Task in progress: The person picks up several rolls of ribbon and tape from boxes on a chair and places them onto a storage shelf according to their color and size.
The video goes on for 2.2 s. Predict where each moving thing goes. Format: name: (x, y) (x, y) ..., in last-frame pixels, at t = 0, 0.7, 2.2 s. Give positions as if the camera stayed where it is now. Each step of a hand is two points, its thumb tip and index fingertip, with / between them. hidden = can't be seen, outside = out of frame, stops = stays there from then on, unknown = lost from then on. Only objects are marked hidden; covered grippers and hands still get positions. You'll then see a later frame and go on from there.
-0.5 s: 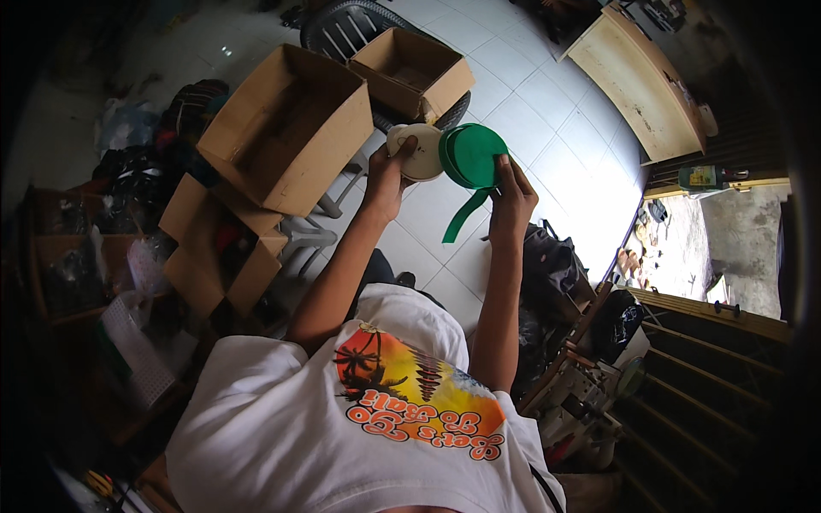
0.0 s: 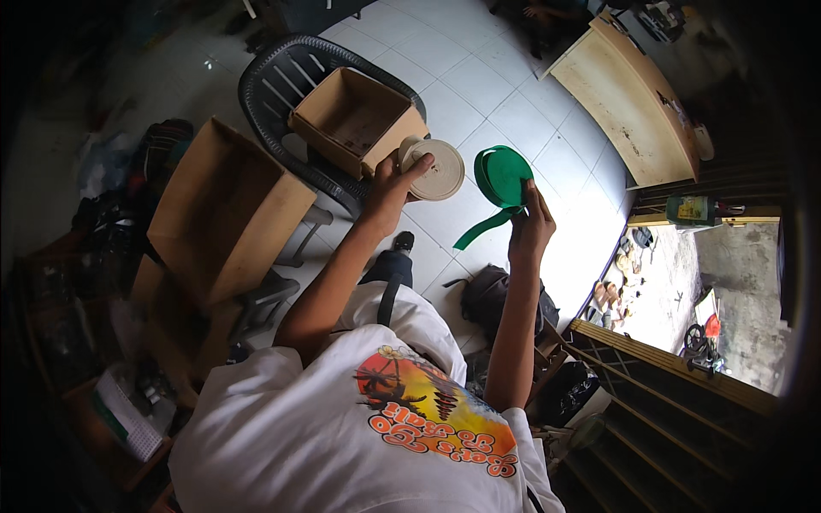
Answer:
cream ribbon rolls: (434, 169) (586, 55) outside
green ribbon rolls: (504, 176) (616, 93) outside
left hand: (430, 157)/(421, 151) (591, 49)/(582, 48) outside
right hand: (531, 186)/(524, 180) (633, 100)/(624, 103) outside

